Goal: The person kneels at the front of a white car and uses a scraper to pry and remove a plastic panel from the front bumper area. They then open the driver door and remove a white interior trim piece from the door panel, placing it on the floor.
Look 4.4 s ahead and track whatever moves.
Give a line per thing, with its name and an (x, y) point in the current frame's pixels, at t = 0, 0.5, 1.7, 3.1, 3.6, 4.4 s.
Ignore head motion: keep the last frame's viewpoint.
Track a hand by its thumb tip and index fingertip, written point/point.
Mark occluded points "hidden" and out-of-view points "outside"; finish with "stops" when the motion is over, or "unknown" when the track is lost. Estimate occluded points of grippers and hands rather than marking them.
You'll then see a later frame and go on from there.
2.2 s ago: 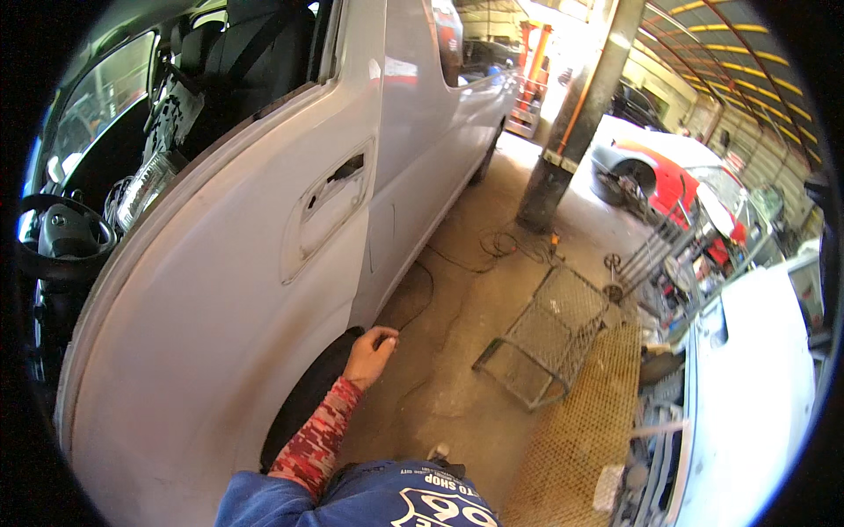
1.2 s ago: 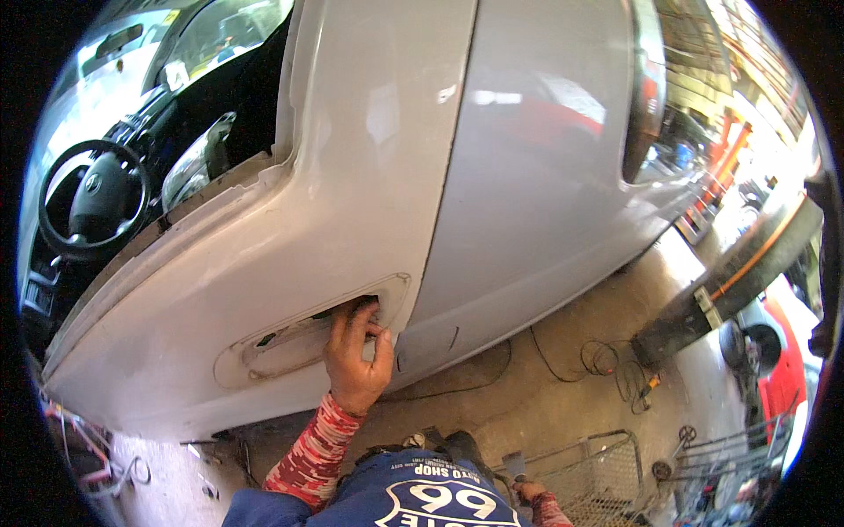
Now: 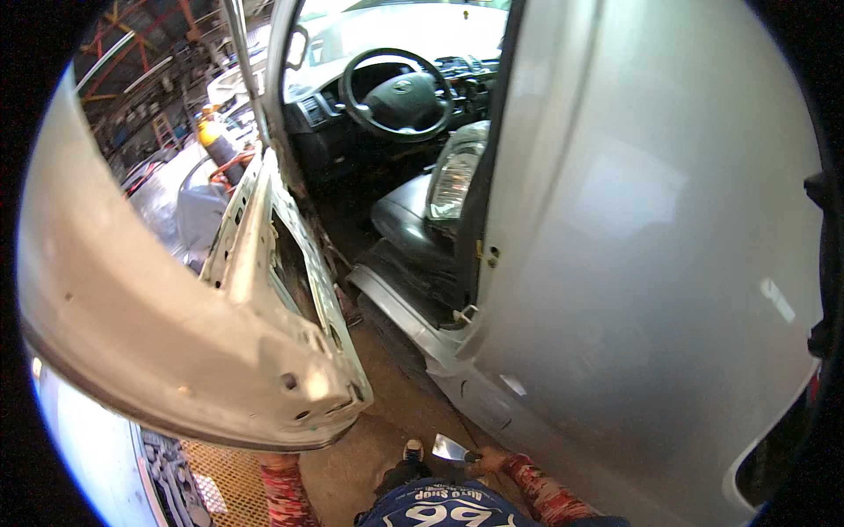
white van door: (270, 283) (231, 316) (315, 143) stops
scraper with black and yellow handle: (455, 451) (417, 398) (409, 214) (444, 197) stops
left hand: (261, 418)/(266, 398) (248, 448)/(253, 439) (337, 332)/(337, 343) (395, 209)/(403, 217) (401, 195)/(408, 204) (412, 197)/(410, 208)
right hand: (466, 468)/(467, 459) (428, 416)/(432, 409) (405, 229)/(417, 223) (432, 211)/(442, 210) stops

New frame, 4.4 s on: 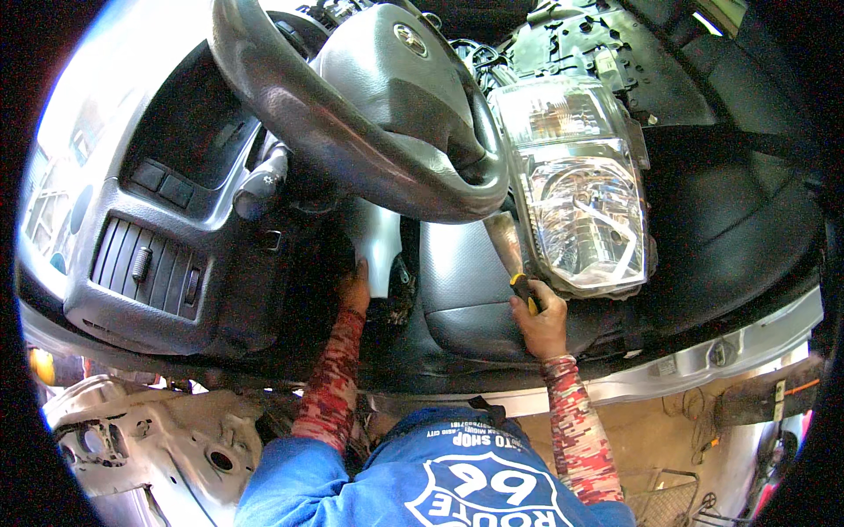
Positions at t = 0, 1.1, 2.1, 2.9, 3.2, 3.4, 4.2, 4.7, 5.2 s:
scraper with black and yellow handle: (510, 256) (513, 251) (522, 258) (510, 285) (498, 334) (515, 381) outside outside outside
curved silver-white plastic panel: (374, 240) (398, 285) (437, 315) (468, 293) (433, 290) (426, 298) (507, 331) (609, 380) (721, 461)
left hand: (366, 259)/(364, 271) (395, 330)/(398, 338) (428, 365)/(421, 367) (411, 326)/(407, 310) (391, 312)/(395, 306) (385, 333)/(379, 322) (399, 363)/(400, 363) (448, 379)/(442, 373) (641, 423)/(619, 416)
right hand: (513, 300)/(523, 285) (514, 289)/(527, 276) (515, 295)/(531, 286) (506, 335)/(524, 323) (507, 375)/(519, 367) (522, 422)/(528, 411) outside outside outside

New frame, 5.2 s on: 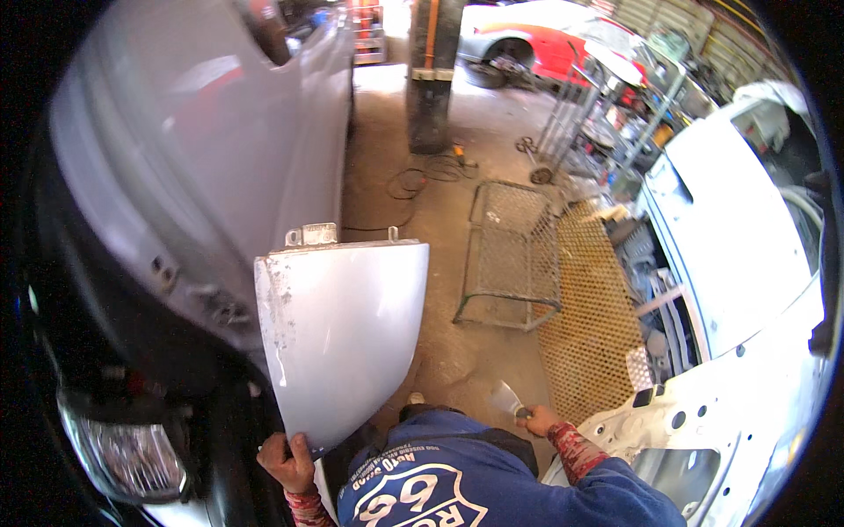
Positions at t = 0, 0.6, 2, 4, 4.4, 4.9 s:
scraper with black and yellow handle: (510, 402) (574, 361) (560, 411) outside outside outside
curved silver-white plastic panel: (338, 329) (445, 246) (519, 217) (586, 507) outside outside
left hand: (296, 433)/(293, 451) (384, 269)/(373, 293) (496, 197)/(483, 202) (602, 486)/(595, 486) outside outside
right hand: (514, 421)/(521, 419) (563, 373)/(565, 377) (556, 381)/(545, 393) outside/(478, 520) outside outside

